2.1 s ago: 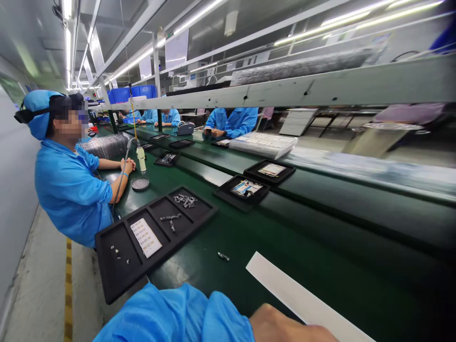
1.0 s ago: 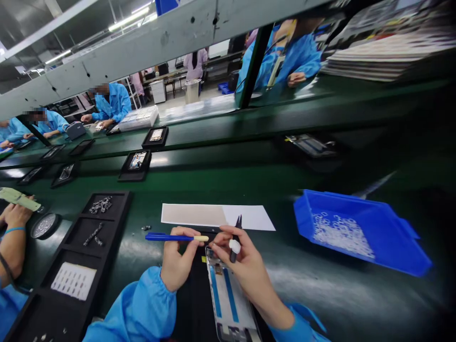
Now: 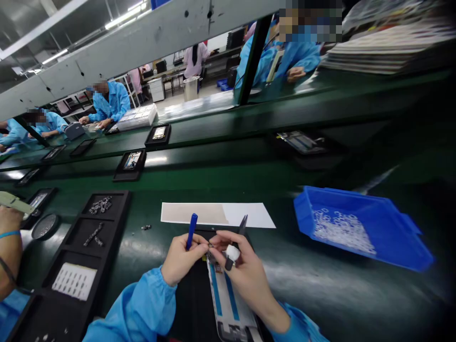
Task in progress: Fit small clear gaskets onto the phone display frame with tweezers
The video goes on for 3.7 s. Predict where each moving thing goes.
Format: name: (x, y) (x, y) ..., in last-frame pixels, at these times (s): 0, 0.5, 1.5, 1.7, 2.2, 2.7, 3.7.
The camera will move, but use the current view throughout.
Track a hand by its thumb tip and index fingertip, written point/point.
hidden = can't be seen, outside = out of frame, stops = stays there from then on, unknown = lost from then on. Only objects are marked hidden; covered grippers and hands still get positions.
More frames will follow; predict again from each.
blue spudger pen with cream tip: (191, 234) (193, 233) (195, 234) (194, 234) (192, 234) (175, 232) (181, 242)
left hand: (212, 243)/(207, 246) (212, 245)/(207, 249) (213, 248)/(206, 251) (212, 249)/(205, 251) (210, 249)/(205, 251) (181, 226)/(192, 237) (199, 242)/(199, 243)

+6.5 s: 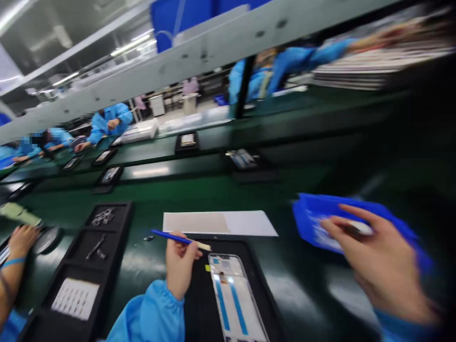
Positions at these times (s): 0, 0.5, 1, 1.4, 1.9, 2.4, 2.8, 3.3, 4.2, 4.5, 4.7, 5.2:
blue spudger pen with cream tip: (180, 239) (192, 239) (203, 242) (209, 238) (216, 242) (221, 243) (231, 246) (233, 250) (227, 276) (197, 250) (213, 247) (220, 248)
black tweezers with white tape: hidden (363, 231) (269, 253) (255, 256) (256, 257) (255, 258) (256, 257) (255, 258) (289, 254) (286, 260) (278, 262) (251, 268)
left hand: (198, 239)/(184, 238) (208, 240)/(200, 239) (217, 249)/(211, 244) (224, 246)/(217, 242) (230, 249)/(226, 245) (234, 250)/(232, 247) (241, 252)/(238, 249) (244, 255)/(240, 252) (219, 262)/(226, 258) (214, 245)/(217, 253) (224, 244)/(227, 247) (232, 249)/(233, 250)

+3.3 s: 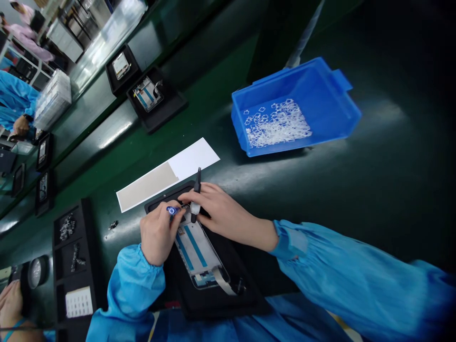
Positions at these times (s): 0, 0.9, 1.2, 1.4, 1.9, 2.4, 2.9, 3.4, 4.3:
blue spudger pen with cream tip: (172, 211) (178, 233) (133, 242) (152, 222) (160, 216) (142, 219) (141, 225) (177, 215) (178, 218)
black tweezers with white tape: (195, 203) (212, 195) (215, 196) (208, 202) (195, 214) (191, 211) (186, 211) (191, 214) (188, 219)
left hand: (182, 210)/(180, 207) (169, 225)/(175, 215) (144, 229)/(158, 225) (161, 213)/(166, 213) (170, 212)/(173, 210) (154, 213)/(157, 213) (151, 220)/(154, 220) (168, 220)/(172, 212) (171, 222)/(173, 218)
right hand: (200, 208)/(179, 201) (197, 191)/(183, 181) (191, 194)/(184, 191) (189, 200)/(181, 197) (194, 208)/(174, 203) (184, 209)/(172, 202) (189, 208)/(171, 205) (185, 211)/(175, 205) (187, 216)/(172, 209)

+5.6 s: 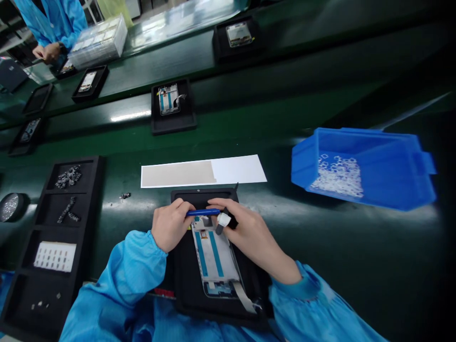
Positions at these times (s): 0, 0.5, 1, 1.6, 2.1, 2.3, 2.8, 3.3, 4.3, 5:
blue spudger pen with cream tip: (199, 213) (198, 212) (191, 211) (178, 247) (167, 213) (177, 201) (177, 195) (182, 207) (199, 214) (200, 219)
black tweezers with white tape: (224, 218) (224, 221) (235, 217) (228, 216) (232, 215) (237, 216) (242, 204) (242, 200) (235, 203) (233, 209)
left hand: (190, 213)/(192, 210) (192, 213)/(192, 211) (195, 212)/(198, 211) (199, 247)/(199, 238) (175, 204)/(183, 218) (187, 197)/(184, 202) (190, 198)/(174, 192) (195, 210)/(189, 205) (210, 215)/(214, 211) (210, 218)/(218, 214)
right hand: (217, 214)/(206, 203) (219, 216)/(204, 205) (220, 217)/(215, 200) (210, 215)/(210, 196) (210, 215)/(212, 198) (213, 213)/(216, 197) (231, 202)/(229, 188) (239, 201)/(231, 184) (233, 205)/(224, 190) (236, 213)/(218, 198)

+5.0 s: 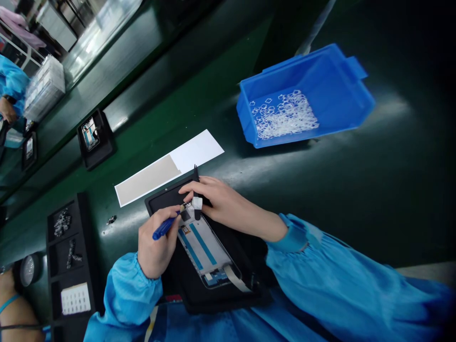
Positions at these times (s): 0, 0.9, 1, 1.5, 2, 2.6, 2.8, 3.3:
blue spudger pen with cream tip: (167, 225) (179, 219) (186, 214) (148, 209) (188, 226) (179, 237) stops
black tweezers with white tape: (197, 199) (197, 200) (198, 200) (193, 201) (231, 185) (211, 199) (210, 200) (205, 200)
left hand: (178, 219)/(179, 214) (181, 214)/(187, 212) (186, 212)/(190, 208) (157, 207)/(156, 205) (176, 221)/(183, 209) (167, 226)/(175, 219) stops
right hand: (203, 201)/(179, 196) (200, 201)/(180, 196) (197, 201)/(180, 197) (191, 202)/(179, 200) (210, 179)/(197, 172) (190, 203)/(197, 207) (187, 204)/(196, 208) (187, 205)/(195, 210)

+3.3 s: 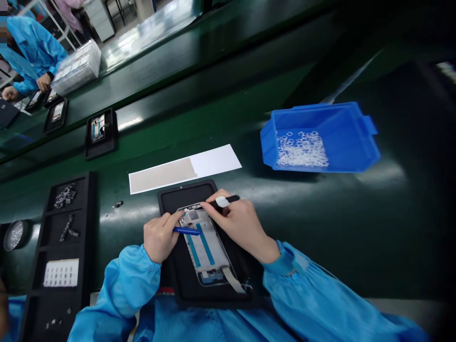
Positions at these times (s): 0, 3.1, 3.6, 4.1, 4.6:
blue spudger pen with cream tip: (182, 230) hidden (113, 220) (122, 208) (104, 223)
small dark metal phone component: (119, 203) (119, 203) (119, 203) (121, 207) (123, 212)

